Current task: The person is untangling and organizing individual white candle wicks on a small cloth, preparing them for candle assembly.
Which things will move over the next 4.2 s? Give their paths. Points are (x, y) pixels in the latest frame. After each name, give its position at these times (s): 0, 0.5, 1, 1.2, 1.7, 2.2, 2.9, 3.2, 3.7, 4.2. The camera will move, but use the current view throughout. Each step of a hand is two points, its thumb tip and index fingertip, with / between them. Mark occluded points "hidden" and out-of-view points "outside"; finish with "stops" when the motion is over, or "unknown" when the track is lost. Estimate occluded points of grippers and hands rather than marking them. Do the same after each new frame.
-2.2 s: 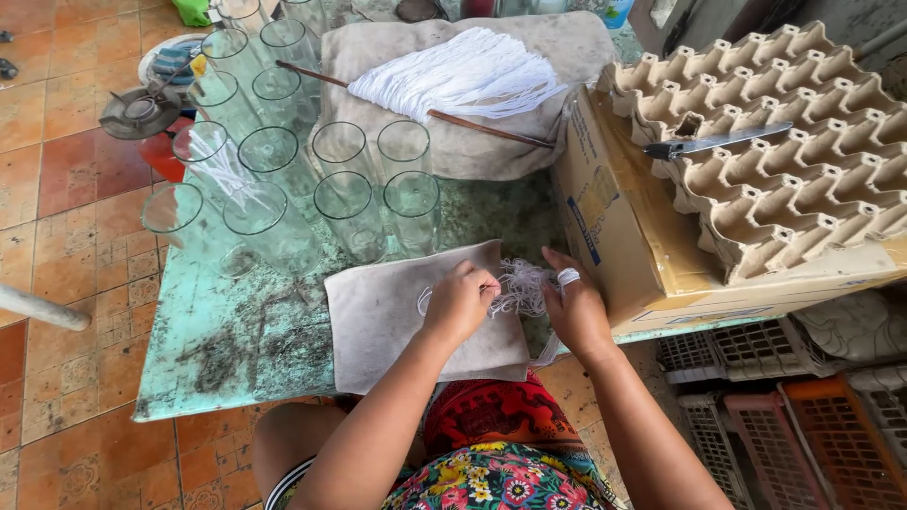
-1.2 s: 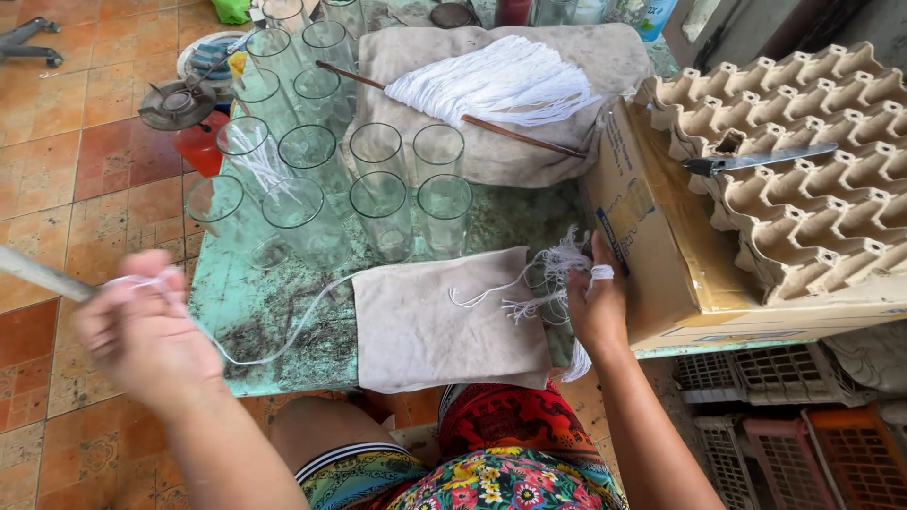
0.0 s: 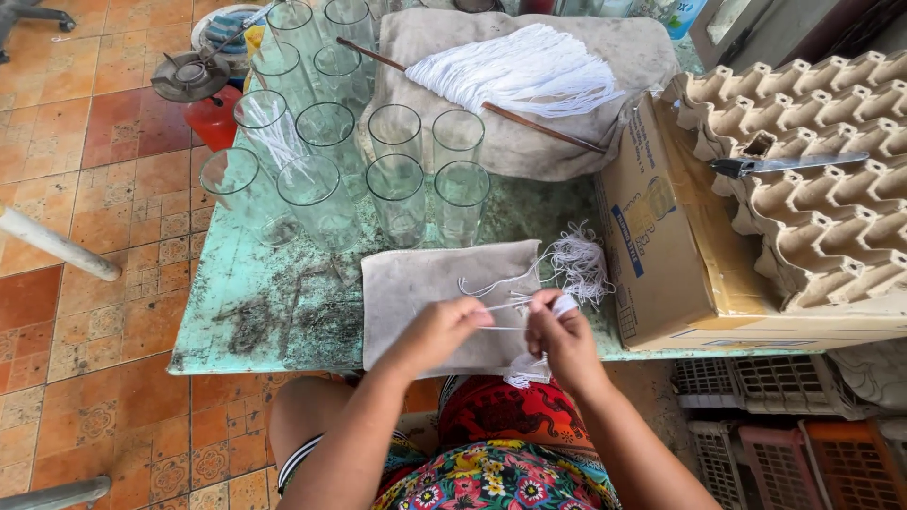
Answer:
bundle of folded white wicks: (539, 347) (548, 373) (546, 376) (546, 376) (601, 361) (574, 332) (544, 335) (505, 366) (531, 337) (545, 341)
single white wick: (503, 315) (484, 318) (485, 322) (491, 321) (503, 303) (478, 321) (487, 319) (494, 330) (497, 319) (505, 323)
left hand: (487, 325)/(488, 323) (389, 300)/(389, 300) (402, 320)/(397, 320) (414, 309)/(413, 307) (409, 303)/(404, 305) (419, 292)/(423, 289) (501, 316)/(501, 311) (515, 335)/(512, 329) (489, 321)/(486, 323) (500, 324)/(497, 325)
right hand: (534, 307)/(531, 307) (578, 326)/(573, 326) (570, 322)/(563, 320) (570, 321)/(564, 318) (620, 309)/(616, 294) (537, 323)/(545, 284) (522, 305)/(526, 289) (497, 328)/(481, 326) (506, 318)/(504, 318) (510, 327)/(510, 326)

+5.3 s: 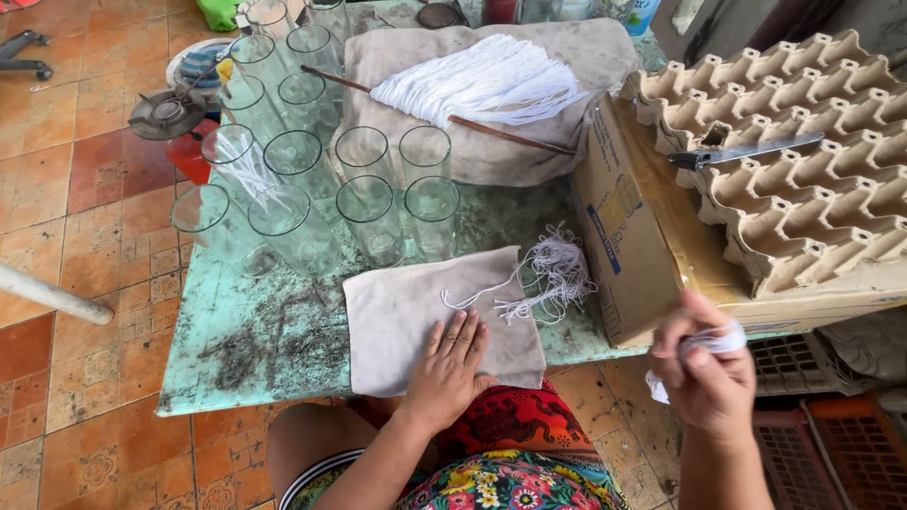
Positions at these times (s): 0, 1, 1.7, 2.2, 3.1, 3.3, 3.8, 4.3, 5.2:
tangled pile of white wicks: (558, 269) (558, 269) (540, 271) (547, 268) stops
bundle of folded white wicks: (701, 347) (588, 304) (548, 296) (559, 310) (528, 297) (467, 350) (475, 353) (548, 360) (549, 370)
single white wick: (479, 293) (482, 291) (460, 287) (230, 315) (348, 326) (403, 316) (390, 356) (461, 319) (460, 325)
left hand: (497, 380)/(485, 325) (477, 324)/(476, 305) (412, 298)/(423, 296) (221, 308)/(220, 307) (377, 299)/(392, 293) (415, 305)/(431, 300) (417, 323)/(425, 308) (387, 322)/(386, 330) (376, 325)/(374, 325)
right hand: (693, 355)/(687, 294) (555, 290)/(551, 278) (514, 305)/(521, 244) (529, 284)/(529, 272) (494, 302)/(486, 266) (441, 355)/(433, 333) (452, 359)/(447, 355) (542, 310)/(537, 318) (547, 308)/(545, 301)

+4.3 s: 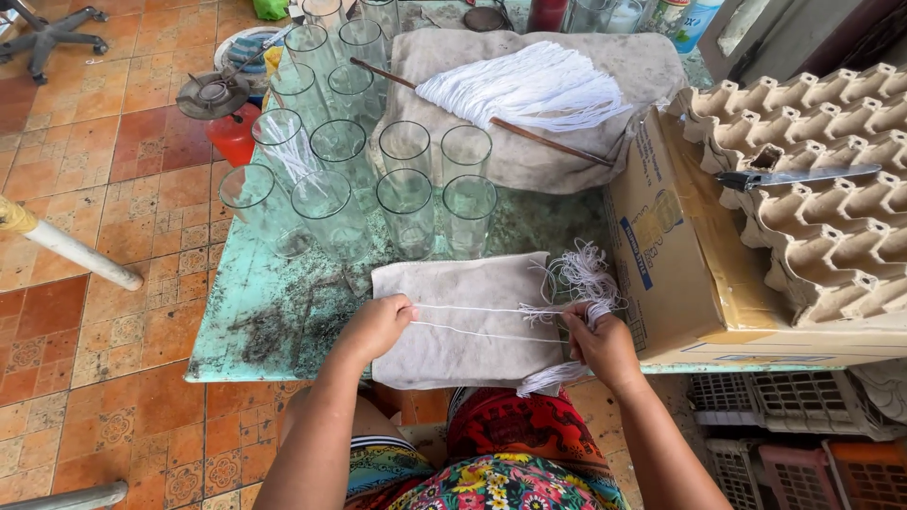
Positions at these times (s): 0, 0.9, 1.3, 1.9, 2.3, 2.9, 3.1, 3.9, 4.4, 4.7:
bundle of folded white wicks: (570, 368) (569, 379) (571, 379) (630, 325) (539, 351) (502, 384) (502, 378) (542, 350) (534, 347) (535, 347)
single white wick: (485, 319) (484, 324) (485, 330) (488, 314) (476, 332) (483, 352) (485, 346) (491, 337) stops
left hand: (412, 314)/(410, 322) (403, 315)/(400, 316) (401, 330)/(394, 331) (397, 327)/(391, 326) (500, 334)/(502, 313) (508, 358)/(504, 348) (504, 353)/(501, 346) (484, 329)/(481, 332) (491, 342)/(490, 346) (487, 339)/(486, 343)
right hand: (568, 318)/(562, 325) (574, 316)/(571, 310) (571, 321)/(571, 313) (595, 307)/(624, 267) (498, 341)/(512, 297) (497, 341)/(482, 350) (489, 349)/(480, 343) (492, 344)/(513, 339) (492, 345)/(501, 340) (501, 337)/(502, 344)

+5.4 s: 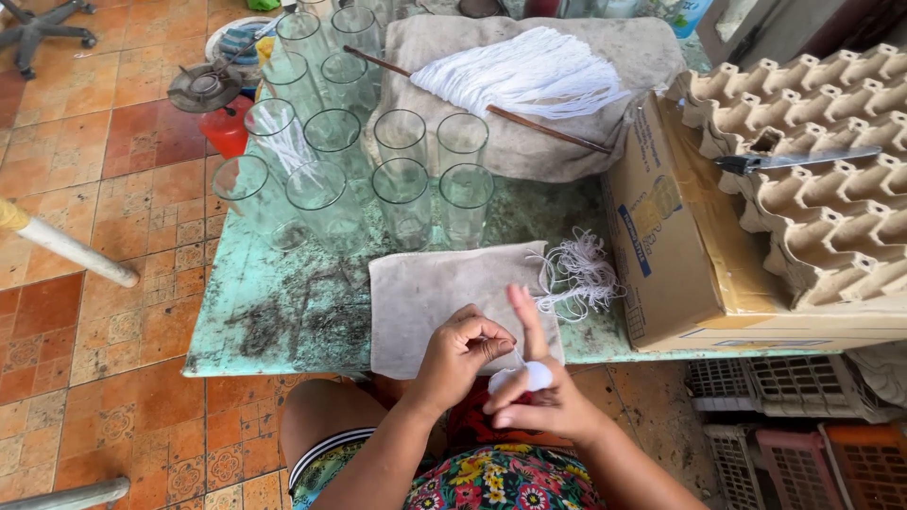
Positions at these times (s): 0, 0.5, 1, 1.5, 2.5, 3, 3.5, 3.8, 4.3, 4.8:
bundle of folded white wicks: (524, 377) (725, 340) (604, 305) (594, 320) (602, 318) (602, 309) (526, 378) (518, 386) (555, 362) (560, 367)
single white wick: hidden hidden (570, 265) (476, 289) (456, 271) (325, 317) (462, 345) (463, 338) (491, 303) (496, 317)
left hand: (510, 344)/(507, 342) (563, 277)/(566, 277) (555, 259)/(557, 270) (224, 281)/(230, 277) (379, 269)/(384, 270) (219, 298)/(232, 305) (432, 303)/(418, 326) (402, 313)/(398, 287) (411, 300)/(415, 305) (451, 337)/(449, 331)
right hand: (493, 422)/(496, 414) (681, 345)/(739, 265) (574, 306)/(598, 247) (571, 283)/(600, 239) (583, 290)/(607, 256) (579, 304)/(583, 278) (507, 374)/(494, 360) (504, 373)/(499, 373) (582, 306)/(578, 310) (585, 315)/(584, 311)

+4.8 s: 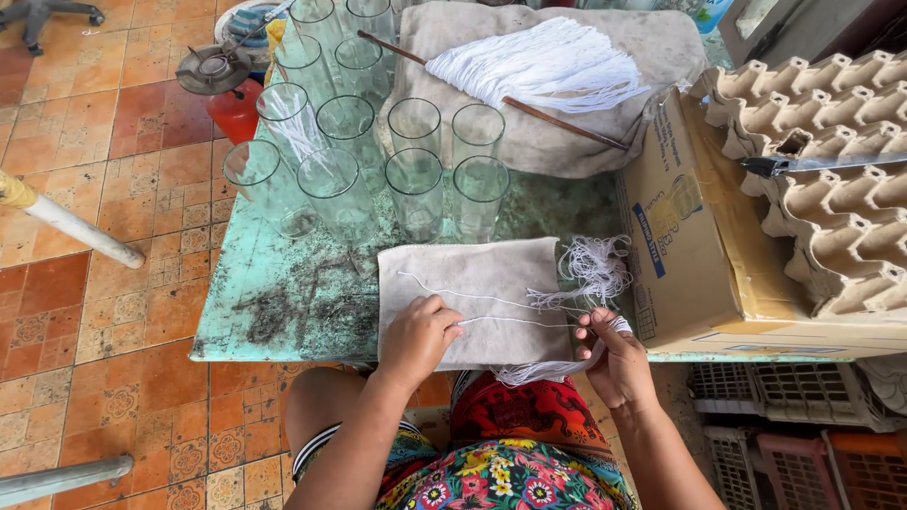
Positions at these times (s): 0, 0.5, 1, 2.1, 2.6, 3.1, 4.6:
bundle of folded white wicks: (567, 367) (580, 354) (598, 356) (566, 351) (503, 379) (538, 342) (710, 384)
single white wick: (503, 315) (491, 297) (499, 294) (495, 333) (492, 345) (508, 330) hidden
left hand: (457, 333)/(455, 327) (414, 280)/(416, 278) (423, 282)/(417, 283) (506, 336)/(503, 336) (518, 359)/(514, 354) (499, 336)/(496, 332) (604, 270)/(602, 255)
right hand: (594, 316)/(593, 312) (581, 326)/(582, 318) (600, 324)/(604, 306) (514, 341)/(533, 301) (496, 349)/(486, 351) (516, 327)/(514, 332) (679, 387)/(689, 332)

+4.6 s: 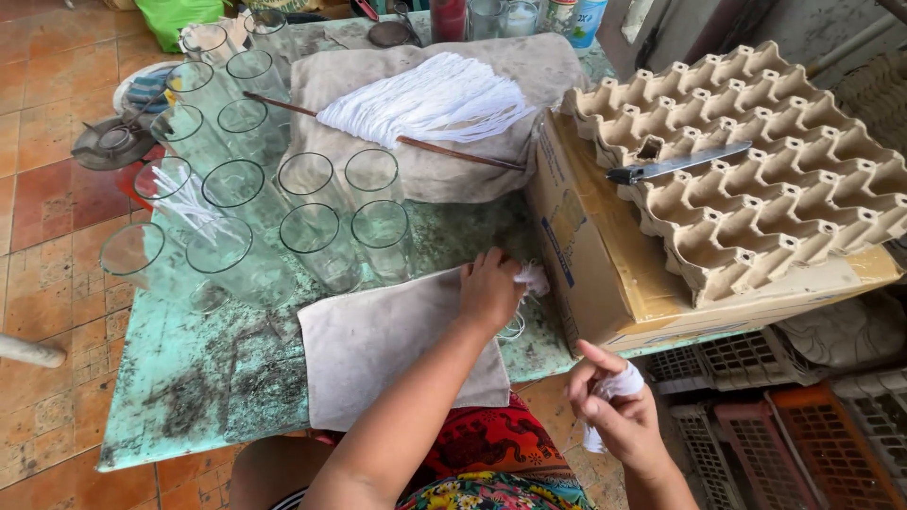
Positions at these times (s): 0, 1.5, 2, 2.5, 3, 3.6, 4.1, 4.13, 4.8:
tangled pile of white wicks: (529, 283) (238, 373) (192, 381) (204, 379) stops
bundle of folded white wicks: (609, 392) (274, 332) (455, 378) (458, 393) (463, 393) (480, 384) (472, 383) (472, 383) (412, 378)
single white wick: hidden hidden (335, 346) (367, 349) (351, 340) (418, 348) (420, 331) (419, 331) (363, 380)
left hand: (522, 287)/(518, 272) (202, 367)/(209, 360) (122, 366)/(130, 349) (384, 371)/(383, 367) (431, 353)/(425, 356) (344, 367)/(335, 371) (331, 338)/(328, 339) (328, 339)/(325, 340) (368, 390)/(381, 372)
right hand: (584, 401)/(584, 344) (251, 359)/(252, 350) (465, 332)/(466, 340) (472, 346)/(471, 350) (481, 334)/(477, 334) (518, 326)/(514, 324) (519, 326)/(519, 333) (522, 323)/(522, 329) (373, 384)/(362, 373)

